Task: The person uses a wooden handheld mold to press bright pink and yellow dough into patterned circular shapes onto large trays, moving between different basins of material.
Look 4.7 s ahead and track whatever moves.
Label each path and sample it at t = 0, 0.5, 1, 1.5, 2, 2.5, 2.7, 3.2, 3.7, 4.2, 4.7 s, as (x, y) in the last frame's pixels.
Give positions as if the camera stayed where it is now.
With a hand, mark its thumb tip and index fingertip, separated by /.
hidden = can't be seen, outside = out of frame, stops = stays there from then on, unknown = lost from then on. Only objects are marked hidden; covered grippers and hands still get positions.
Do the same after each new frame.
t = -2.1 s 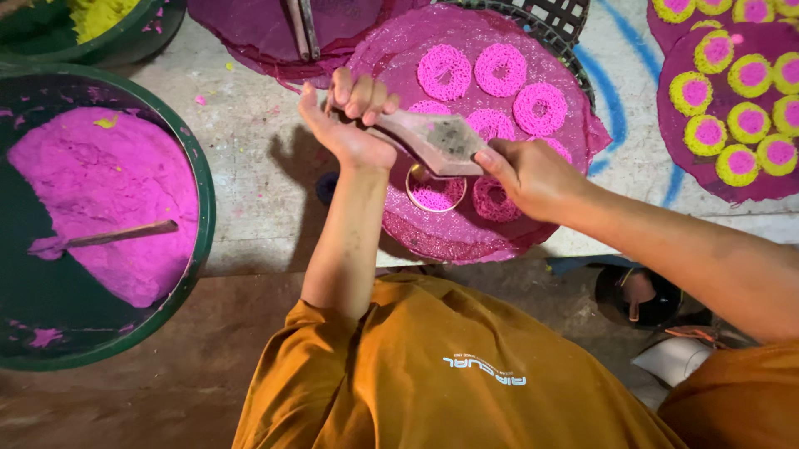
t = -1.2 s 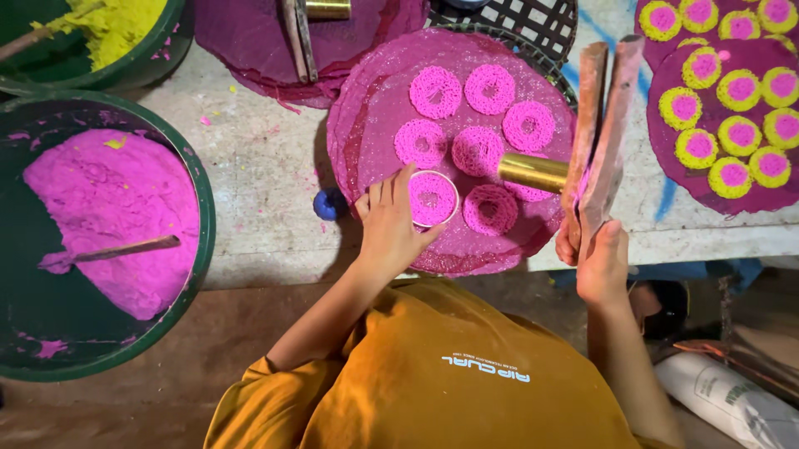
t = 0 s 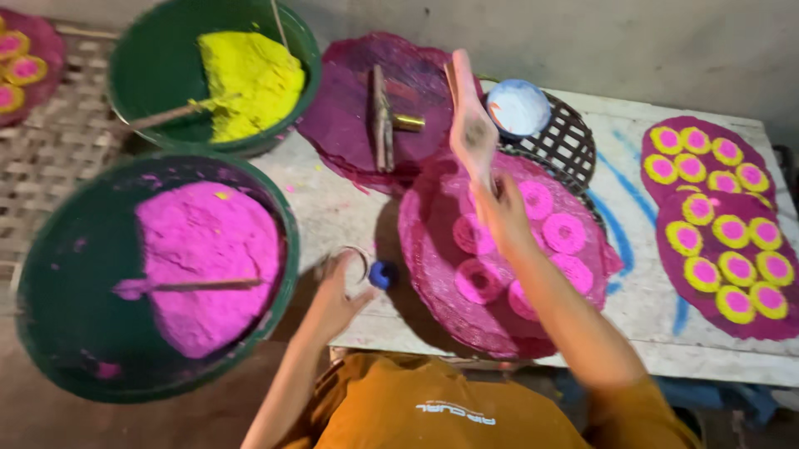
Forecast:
wooden press with brass tube and pink dough residue: (474, 132) (443, 103) (419, 107) stops
wooden press with white plunger and yellow dough residue: (382, 118) (382, 118) (274, 184) (202, 381) (131, 243) (13, 218) (4, 213) (3, 229) (29, 221) (99, 190) (224, 205)
wooden spatula with yellow dough: (175, 114) (175, 114) (175, 114) (175, 114) (175, 114) (171, 116) (172, 94) (193, 103) (209, 110) (239, 172) (248, 225)
left hand: (376, 293)/(353, 248) (154, 329)/(160, 284) (223, 250)/(219, 211) (204, 367)/(227, 353) (93, 291)/(146, 271) (53, 248)/(59, 233) (42, 249)/(49, 230) (34, 252)/(43, 216) (71, 242)/(62, 228) (134, 206)/(90, 155) (241, 231)/(231, 187)
right hand: (476, 184)/(479, 185) (392, 129)/(412, 102) (325, 220)/(321, 204) (185, 384)/(236, 336) (209, 141)/(186, 146) (167, 98)/(169, 92) (176, 122)/(172, 86) (216, 62)/(221, 63) (233, 119)/(239, 119) (249, 165)/(246, 178) (271, 246)/(254, 224)

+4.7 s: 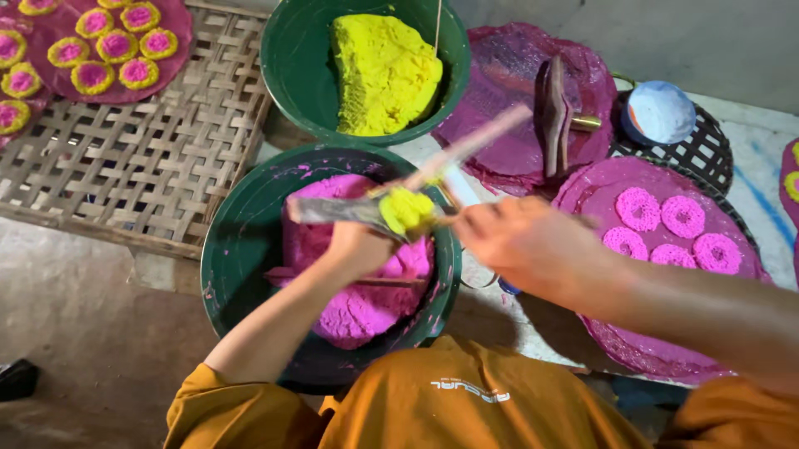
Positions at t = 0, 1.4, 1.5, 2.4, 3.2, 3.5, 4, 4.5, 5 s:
wooden press with white plunger and yellow dough residue: (399, 200) (414, 112) (409, 113) (553, 252) (756, 211) (695, 195) (675, 187) (706, 223) (692, 228)
wooden spatula with yellow dough: (439, 221) (454, 171) (451, 189) (366, 79) stops
left hand: (419, 225)/(409, 183) (425, 131)/(423, 97) (416, 130)/(413, 95) (545, 288)/(535, 256) (696, 169)/(763, 101) (609, 109)/(629, 126) (590, 104)/(608, 122) (628, 141)/(640, 150) (625, 137)/(638, 155)
right hand: (490, 242)/(473, 221) (473, 204)/(474, 171) (472, 217)/(471, 187) (672, 278)/(671, 235) outside/(720, 274) (744, 213)/(707, 254) (711, 207)/(694, 247) (754, 250)/(730, 300) (723, 253)/(705, 288)

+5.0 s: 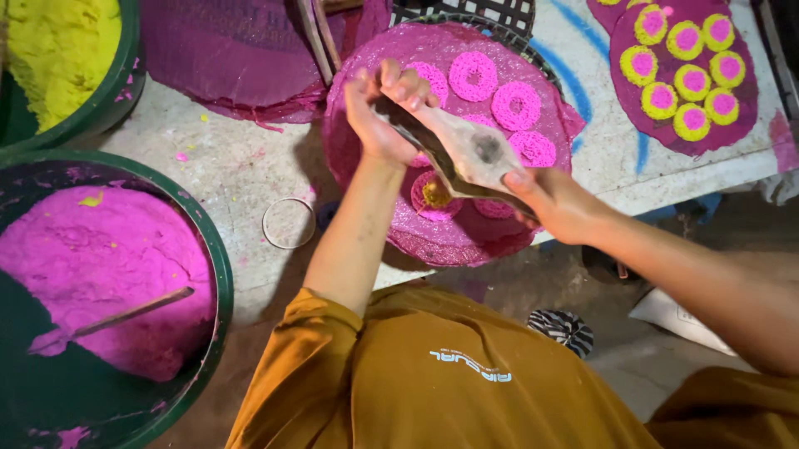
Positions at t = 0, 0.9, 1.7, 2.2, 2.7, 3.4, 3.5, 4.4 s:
wooden press with white plunger and yellow dough residue: (472, 156) (540, 155) (593, 136) (511, 144) (504, 157) (492, 105) (482, 105) (499, 45)
magenta mesh sheet with eight pink dough rings: (452, 147) (452, 147) (447, 152) (431, 147) stops
left hand: (362, 65)/(386, 85) (446, 72)/(461, 90) (377, 214)/(361, 176) (408, 74)/(439, 34) (426, 78)/(435, 101) (409, 12)/(420, 36) (402, 17)/(412, 41) outside
right hand: (509, 175)/(513, 208) (582, 169)/(581, 212) (659, 199)/(559, 173) (574, 160)/(530, 197) (545, 181)/(543, 214) (534, 127)/(529, 152) (515, 125)/(515, 134) (533, 61)/(534, 79)

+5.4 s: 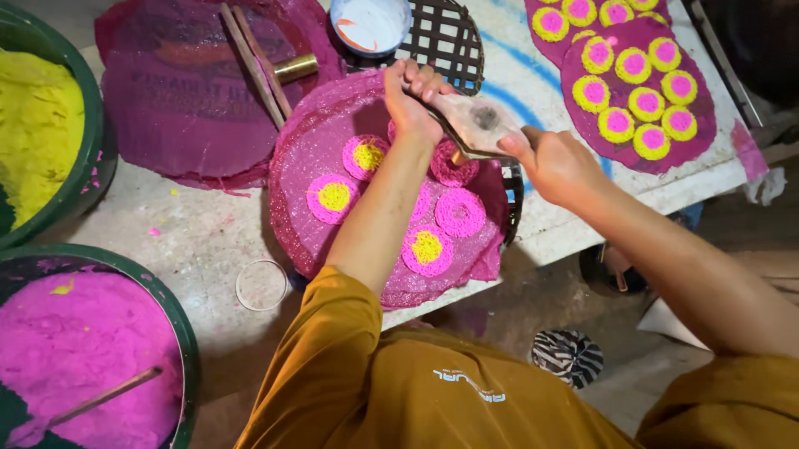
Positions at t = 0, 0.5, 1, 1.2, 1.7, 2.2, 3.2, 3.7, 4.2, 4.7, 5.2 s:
wooden press with white plunger and yellow dough residue: (477, 122) (471, 119) (497, 131) (516, 127) (572, 143) outside outside outside outside outside outside
magenta mesh sheet with eight pink dough rings: (390, 190) (390, 190) (390, 190) (390, 190) (387, 205) (349, 261) stops
stack of magenta mesh sheets on a round woven tray: (393, 192) (393, 192) (393, 192) (393, 192) (388, 208) (358, 260) stops
left hand: (398, 56)/(405, 78) (401, 46)/(413, 63) (414, 112)/(435, 141) (446, 157)/(421, 117) (423, 195)/(430, 144) outside outside outside outside outside outside
right hand: (503, 139)/(518, 149) (502, 141)/(517, 148) (525, 162)/(517, 178) (538, 163)/(524, 179) (580, 200)/(544, 201) outside/(298, 436) outside outside outside (16, 214)/(17, 212) outside

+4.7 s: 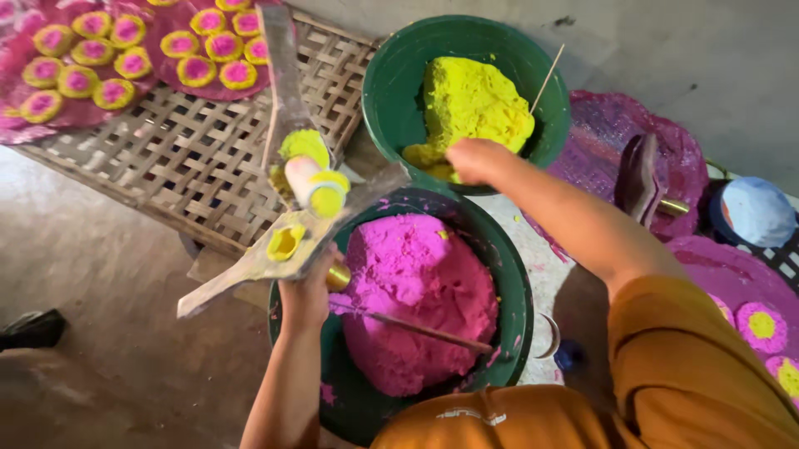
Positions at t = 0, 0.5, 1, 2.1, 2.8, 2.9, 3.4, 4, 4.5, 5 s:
wooden press with white plunger and yellow dough residue: (302, 215) (428, 249) (486, 248) (521, 231) (519, 170) (523, 172) (515, 123) (685, 419) outside outside
wooden spatula with yellow dough: (437, 162) (530, 260) (561, 297) (568, 260) (594, 214) (569, 227) (543, 183) (505, 170) stops
left hand: (333, 252)/(325, 238) (461, 275)/(449, 232) (504, 285)/(509, 246) (544, 256)/(542, 203) (548, 207)/(531, 143) (545, 202)/(549, 156) (517, 194)/(516, 168) (662, 437)/(667, 404) outside outside
right hand: (458, 169)/(454, 167) (582, 274)/(553, 261) (639, 350)/(629, 326) (607, 309)/(608, 291) (618, 270)/(610, 236) (596, 263)/(604, 232) (624, 175)/(624, 133) outside outside outside

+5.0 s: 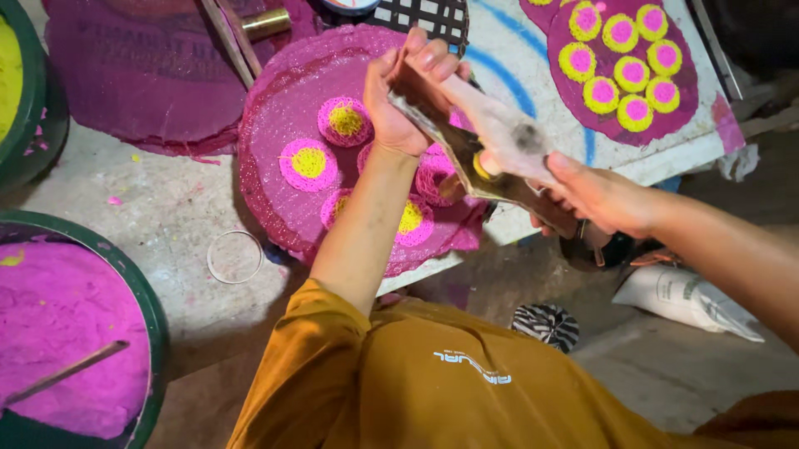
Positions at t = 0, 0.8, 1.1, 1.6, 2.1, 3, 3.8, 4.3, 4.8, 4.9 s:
wooden press with white plunger and yellow dough residue: (499, 147) (429, 140) (254, 27) (161, 86) (180, 78) stops
magenta mesh sheet with eight pink dough rings: (365, 152) (365, 152) (365, 152) (365, 152) (370, 176) (502, 110) (513, 6) stops
left hand: (390, 52)/(411, 55) (261, 13)/(319, 8) (59, 275)/(96, 240) (175, 301)/(179, 286) (261, 203)/(251, 182) (400, 78)/(419, 43) outside (262, 209)/(249, 195) (231, 258)/(218, 262) (225, 257)/(218, 261)
right hand: (555, 158)/(520, 203) (485, 161)/(431, 171) (311, 89)/(291, 110) (172, 132)/(184, 93) (472, 152)/(476, 140) (622, 85)/(625, 84) (614, 16)/outside (565, 99)/(569, 107) (394, 161)/(365, 130) (330, 160)/(306, 130)

